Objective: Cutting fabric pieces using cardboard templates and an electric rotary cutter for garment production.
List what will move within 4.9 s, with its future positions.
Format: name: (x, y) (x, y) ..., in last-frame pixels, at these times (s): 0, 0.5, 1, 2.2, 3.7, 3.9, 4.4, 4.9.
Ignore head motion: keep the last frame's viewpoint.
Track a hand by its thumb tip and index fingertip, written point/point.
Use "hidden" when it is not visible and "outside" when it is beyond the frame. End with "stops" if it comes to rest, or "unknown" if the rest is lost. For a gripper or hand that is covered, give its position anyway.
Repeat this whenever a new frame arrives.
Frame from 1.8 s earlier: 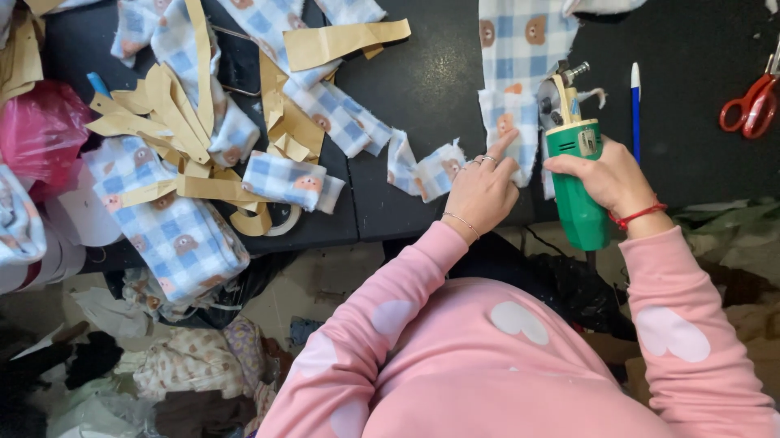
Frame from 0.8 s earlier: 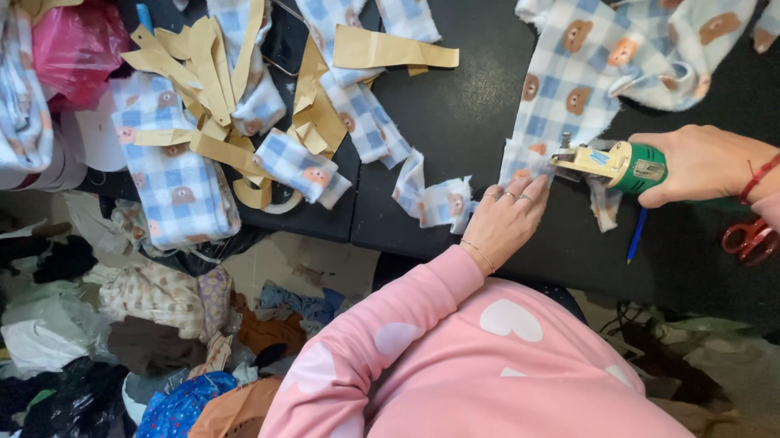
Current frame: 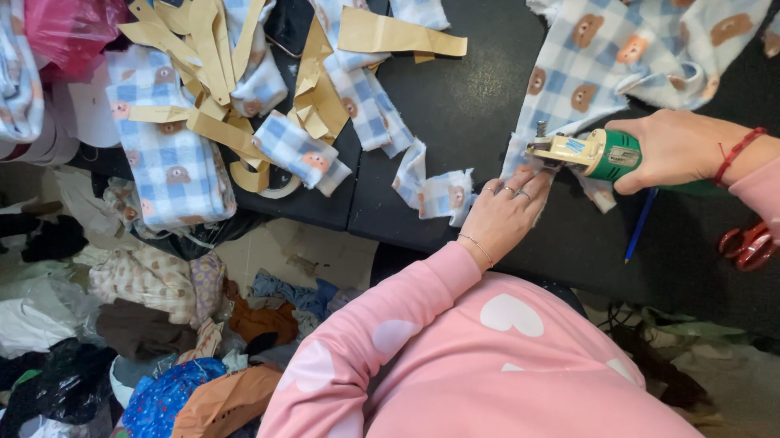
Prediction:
green electric rotary cutter: (613, 155) (585, 152) (573, 146) (712, 266) (514, 322) (509, 302) (518, 273) (525, 254)
large bear-print plaid fabric: (597, 61) (597, 61) (597, 61) (629, 81) (543, 86) stops
small plaid fabric scrap: (439, 195) (439, 195) (439, 195) (439, 195) (420, 178) stops
left hand: (530, 211)/(547, 182) (526, 211)/(541, 180) (525, 211)/(539, 185) (604, 172)/(610, 154) (483, 223)/(486, 207) (481, 215)/(487, 205) stops
right hand: (619, 190)/(611, 152) (585, 186)/(575, 143) (581, 179)/(568, 133) (676, 302)/(687, 239) (498, 329)/(508, 319) (490, 304)/(508, 299) (499, 274)/(517, 269) (505, 256)/(522, 251)

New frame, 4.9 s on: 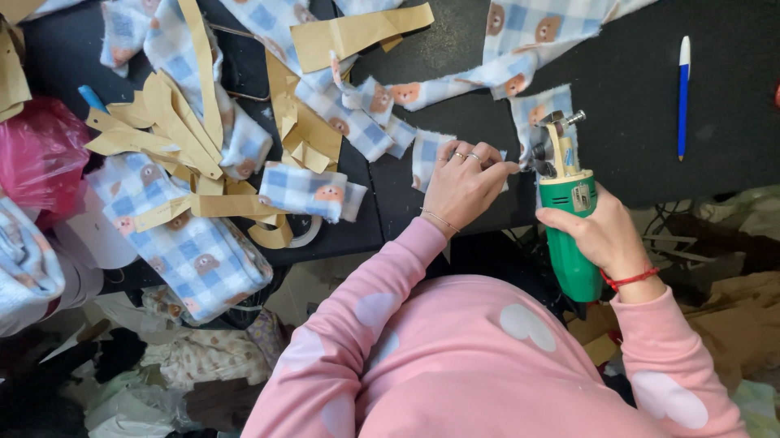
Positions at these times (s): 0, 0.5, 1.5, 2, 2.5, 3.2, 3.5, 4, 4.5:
green electric rotary cutter: (568, 204) (567, 190) (564, 173) (562, 175) (706, 187) outside outside stops
rectangular plaid fabric piece: (541, 112) (541, 112) (541, 112) (541, 112) (541, 112) (541, 112) (541, 112) (555, 77) (404, 175)
tapered cardboard template: (360, 34) (360, 34) (360, 34) (360, 34) (360, 34) (383, 13) (367, 40) (433, 167) hidden
small plaid fabric scrap: (428, 156) (428, 156) (430, 160) (422, 177) hidden hidden hidden hidden hidden
left hand: (500, 176)/(512, 170) (500, 175)/(510, 172) (498, 185)/(506, 183) (479, 211)/(487, 207) (206, 299)/(198, 306) (423, 76)/(400, 41) (402, 103)/(380, 73) (425, 179)/(398, 143) (396, 186)/(387, 162)
right hand: (544, 211)/(558, 198) (543, 200)/(558, 187) (538, 183)/(555, 169) (543, 184)/(556, 167) (658, 194)/(693, 172) (719, 135)/outside (571, 226)/(565, 198) (594, 106)/(597, 94) (434, 279)/(421, 265)

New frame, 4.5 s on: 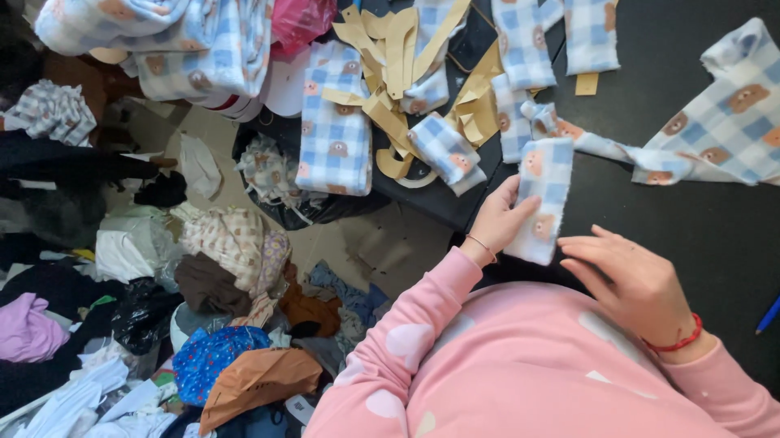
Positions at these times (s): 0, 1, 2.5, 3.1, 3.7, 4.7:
large bear-print plaid fabric: (725, 122) outside (737, 212) (760, 192) (748, 202) outside
rectangular plaid fabric piece: (541, 200) (486, 191) stops
left hand: (537, 200)/(537, 181) (659, 220)/(662, 215) (642, 248)/(673, 253) (716, 214)/(727, 185) (674, 140)/(682, 132) (700, 225)/(689, 211)
right hand: (566, 267)/(567, 250) (712, 240)/(739, 203) (706, 348)/(706, 323) outside outside outside

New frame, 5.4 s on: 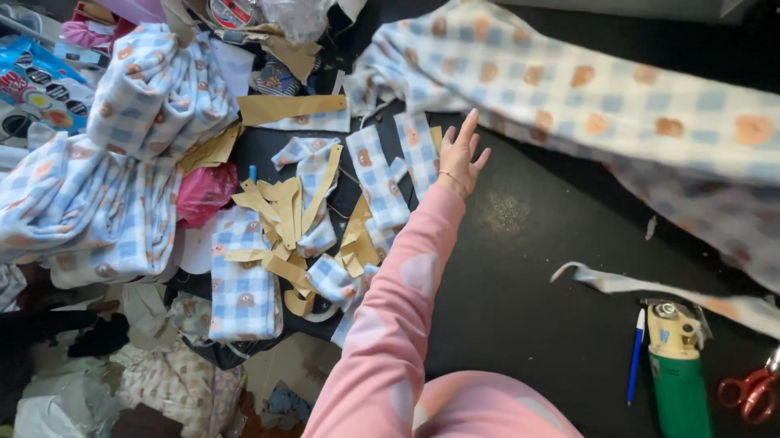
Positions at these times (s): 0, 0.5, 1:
large bear-print plaid fabric: (597, 109) (623, 203) (596, 262)
left hand: (477, 120)/(464, 122) (495, 184)/(489, 171) (469, 253)/(454, 234)

